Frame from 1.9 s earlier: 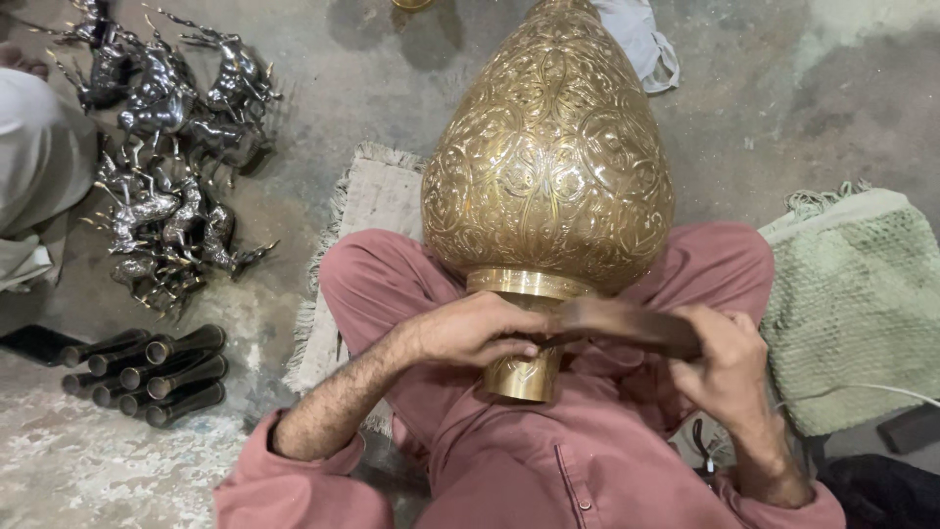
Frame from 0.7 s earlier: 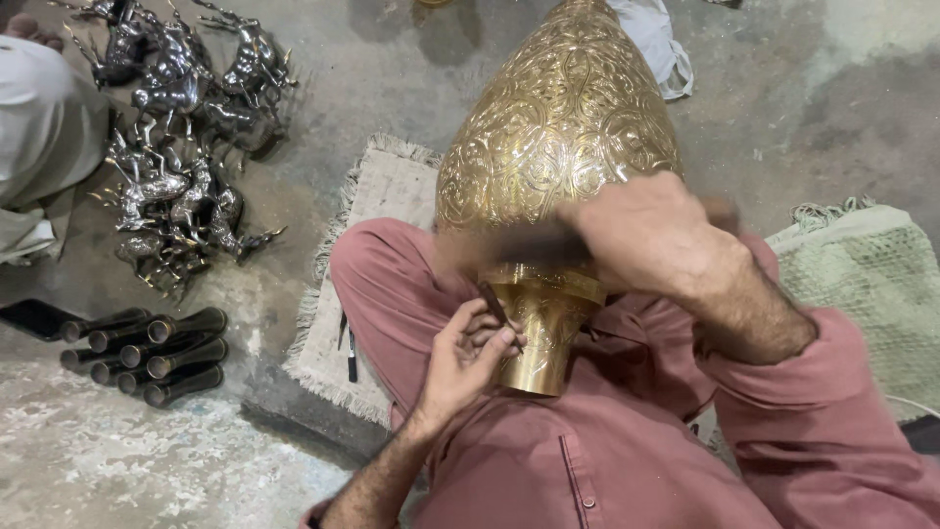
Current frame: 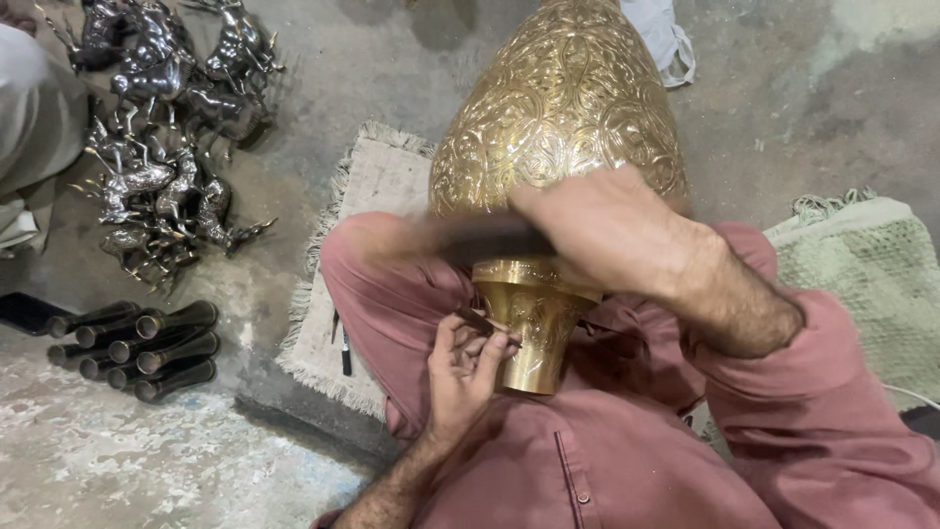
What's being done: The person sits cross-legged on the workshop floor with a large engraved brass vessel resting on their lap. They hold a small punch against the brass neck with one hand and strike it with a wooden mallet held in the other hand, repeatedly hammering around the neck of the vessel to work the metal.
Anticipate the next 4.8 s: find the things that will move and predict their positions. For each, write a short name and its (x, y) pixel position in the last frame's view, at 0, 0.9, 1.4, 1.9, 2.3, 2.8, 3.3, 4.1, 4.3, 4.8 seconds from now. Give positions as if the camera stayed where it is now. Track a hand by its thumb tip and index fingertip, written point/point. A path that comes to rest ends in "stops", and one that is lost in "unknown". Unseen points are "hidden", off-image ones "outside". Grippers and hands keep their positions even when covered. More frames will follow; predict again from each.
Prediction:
wooden mallet stick: (521, 232) (623, 273) (666, 293) (692, 353) (638, 328) (620, 249) (591, 251) (589, 262) (592, 260) (593, 247)
small metal punch: (485, 325) (526, 312) (542, 323) (549, 340) (541, 330) (517, 311) (512, 318) (506, 317) (501, 318) (495, 325)
left hand: (498, 340)/(486, 320) (519, 333)/(524, 296) (531, 341)/(552, 308) (530, 358)/(562, 340) (530, 341)/(557, 316) (516, 336)/(519, 298) (512, 339)/(504, 301) (509, 341)/(502, 309) stops
right hand: (559, 239)/(532, 213) (657, 308)/(646, 255) (638, 331)/(650, 301) (643, 355)/(657, 342) (642, 354)/(659, 322) (637, 286)/(646, 242) (632, 273)/(616, 226) (634, 269)/(607, 241) (622, 250)/(603, 234) (619, 245)/(596, 213)

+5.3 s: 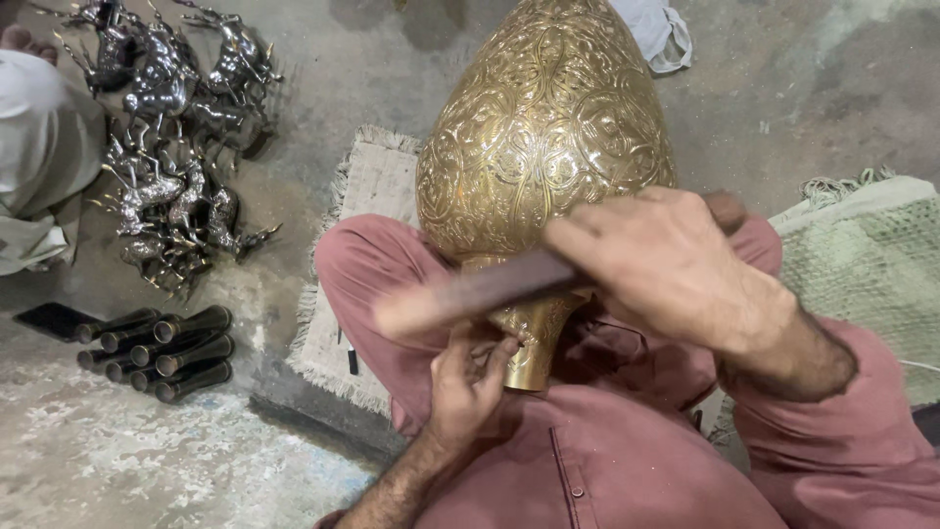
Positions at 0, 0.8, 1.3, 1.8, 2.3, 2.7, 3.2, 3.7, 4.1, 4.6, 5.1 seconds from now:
wooden mallet stick: (551, 266) (577, 262) (657, 257) (621, 322) (667, 366) (638, 415) (666, 371) (654, 439) (614, 398) (659, 430) (618, 331)
small metal punch: (496, 332) (512, 314) (531, 313) (548, 329) (558, 352) (551, 374) (557, 357) (548, 382) (543, 373) (547, 384) (557, 346)
left hand: (507, 343)/(490, 327) (517, 332)/(509, 308) (526, 333)/(534, 293) (535, 346)/(558, 320) (534, 364)/(568, 344) (520, 370)/(558, 365) (533, 365)/(569, 349) (520, 382)/(561, 379) (527, 379)/(569, 369) (521, 380)/(555, 377) (530, 353)/(561, 336)
right hand: (584, 255)/(569, 239) (630, 276)/(603, 240) (635, 302)/(653, 249) (632, 344)/(636, 322) (635, 367)/(655, 355) (615, 391)/(647, 379) (617, 387)/(649, 362) (613, 397)/(647, 388) (625, 397)/(636, 379) (628, 391)/(653, 386) (605, 363)/(626, 340)

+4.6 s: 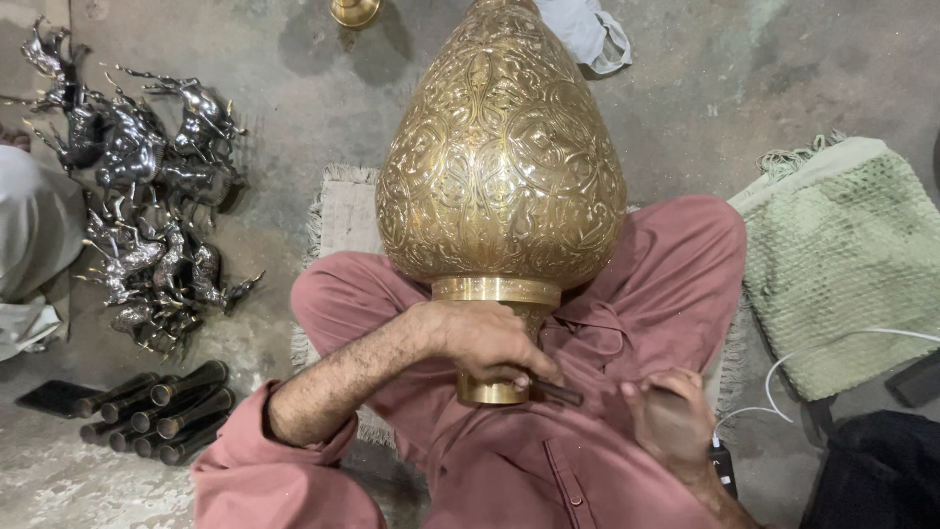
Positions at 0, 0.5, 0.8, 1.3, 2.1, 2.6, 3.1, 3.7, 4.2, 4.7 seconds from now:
wooden mallet stick: (670, 419) (615, 325) (669, 341) (653, 303) (579, 248) (534, 255) (569, 255) (554, 268) (587, 247) (630, 319)
small metal punch: (551, 389) (554, 350) (553, 350) (539, 335) (491, 328) (482, 336) (488, 335) (492, 334) (519, 327) (542, 338)
left hand: (524, 388)/(558, 381) (528, 360)/(557, 340) (530, 366)/(559, 345) (525, 351)/(549, 320) (497, 347)/(491, 318) (497, 356)/(486, 332) (502, 356)/(492, 327) (505, 352)/(491, 329) (518, 350)/(517, 309) (528, 358)/(550, 328)
right hand: (633, 384)/(657, 375) (608, 359)/(625, 333) (629, 359)/(642, 341) (622, 339)/(639, 317) (613, 271)/(601, 232) (564, 246)/(552, 233) (597, 249)/(570, 227) (581, 251)/(559, 245) (605, 286)/(600, 239) (652, 343)/(641, 311)

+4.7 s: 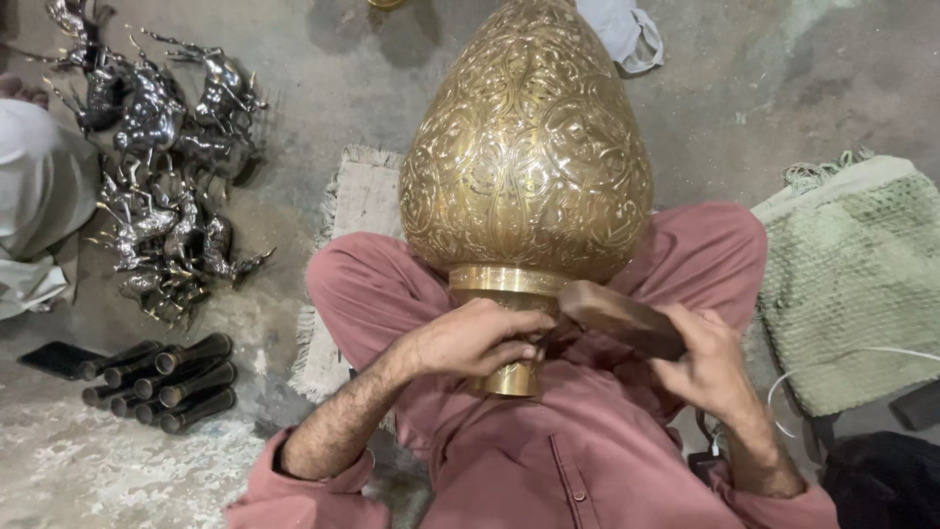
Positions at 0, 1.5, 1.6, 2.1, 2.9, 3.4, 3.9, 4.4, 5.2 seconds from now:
wooden mallet stick: (634, 323) (646, 301) (647, 296) (691, 283) (556, 249) (561, 257) (563, 274) (608, 250) (606, 267)
small metal punch: (546, 335) (537, 322) (544, 323) (560, 326) (512, 324) (512, 326) (521, 339) (526, 322) (523, 333)
left hand: (531, 354)/(555, 326) (528, 341)/(546, 306) (531, 345)/(555, 309) (547, 348)/(566, 311) (521, 347)/(511, 315) (527, 349)/(513, 325) (539, 356)/(535, 344) (534, 346)/(527, 314) (536, 351)/(519, 329)
right hand: (654, 349)/(646, 315) (649, 333)/(661, 302) (655, 325)/(665, 294) (670, 317)/(683, 286) (569, 228)/(561, 223) (594, 248)/(567, 231) (586, 256)/(562, 250) (640, 275)/(629, 234) (640, 264)/(604, 245)

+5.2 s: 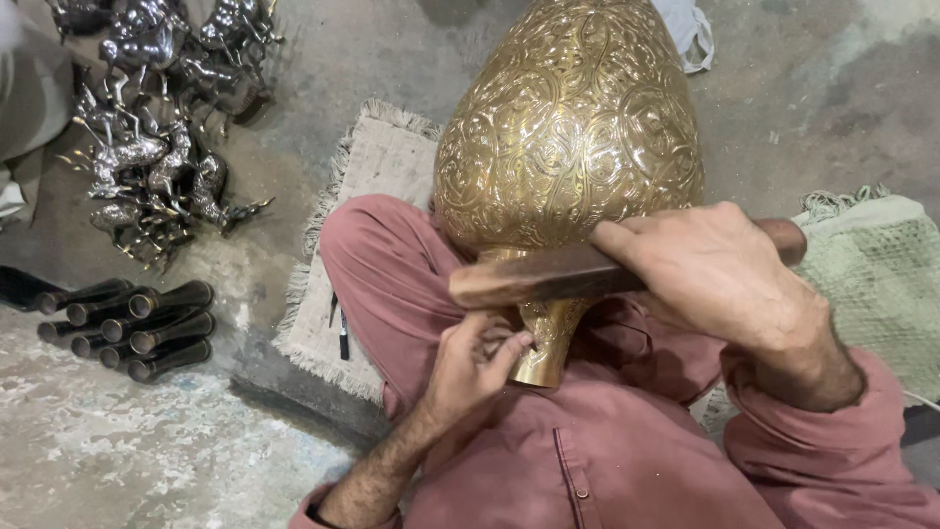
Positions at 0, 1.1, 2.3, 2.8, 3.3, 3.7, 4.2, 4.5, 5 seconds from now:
wooden mallet stick: (614, 266) (560, 241) (645, 337) (685, 334) (662, 306) (663, 299) (654, 327) (691, 314) (666, 271)
small metal punch: (515, 320) (502, 312) (562, 336) (562, 334) (544, 307) (555, 312) (558, 326) (563, 330) (549, 311)
left hand: (526, 339)/(512, 316) (515, 336)/(504, 309) (536, 351)/(569, 330) (543, 352)/(573, 326) (534, 330)/(557, 296) (542, 338)/(564, 301) (551, 347)/(564, 328) (550, 347)/(578, 320) (543, 330)/(557, 293)
right hand: (648, 268)/(616, 244) (582, 244)/(580, 225) (650, 367)/(660, 334) (649, 352)/(671, 344) (643, 338)/(667, 312) (647, 333)/(669, 297) (674, 353)/(677, 323) (661, 339)/(680, 313) (666, 310)/(670, 256)

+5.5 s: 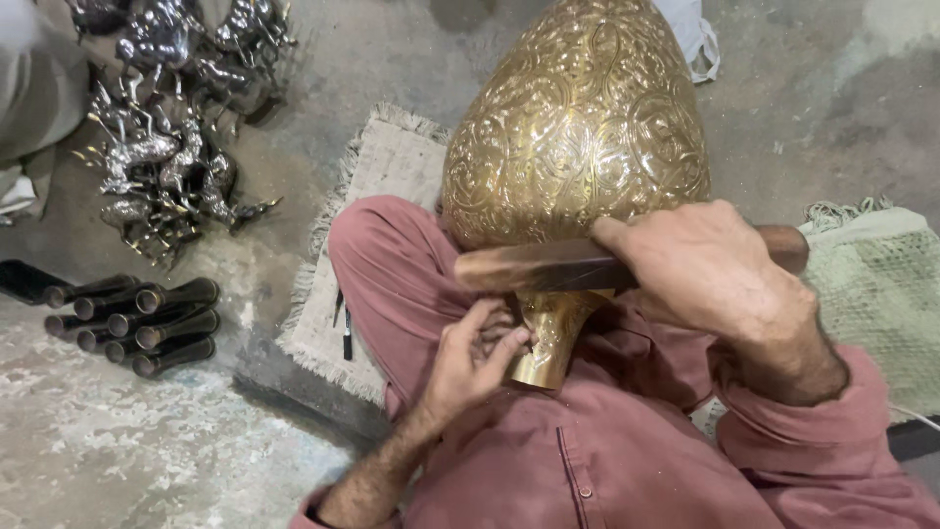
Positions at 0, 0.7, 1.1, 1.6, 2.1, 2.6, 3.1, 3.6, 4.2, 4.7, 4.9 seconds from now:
wooden mallet stick: (617, 262) (581, 231) (573, 244) (595, 260) (643, 246) (686, 271) (649, 281) (634, 284) (627, 290) (603, 290) (605, 278)
small metal punch: (515, 313) (504, 322) (504, 318) (512, 318) (480, 299) (487, 299) (521, 315) (500, 306) (491, 314) (508, 314) (499, 312)
left hand: (523, 334)/(516, 305) (518, 342)/(513, 315) (520, 341)/(512, 312) (522, 339)/(514, 313) (489, 313)/(487, 288) (493, 319)/(492, 287) (523, 339)/(520, 301) (505, 331)/(497, 291) (498, 340)/(490, 300) (503, 344)/(505, 296) (499, 342)/(499, 295)
right hand: (627, 258)/(607, 234) (615, 241)/(599, 214) (580, 241)/(582, 224) (611, 266)/(588, 235) (628, 287)/(638, 227) (644, 315)/(668, 283) (618, 323)/(636, 286) (611, 326)/(628, 282) (604, 333)/(618, 283) (600, 327)/(617, 281) (597, 312)/(616, 271)

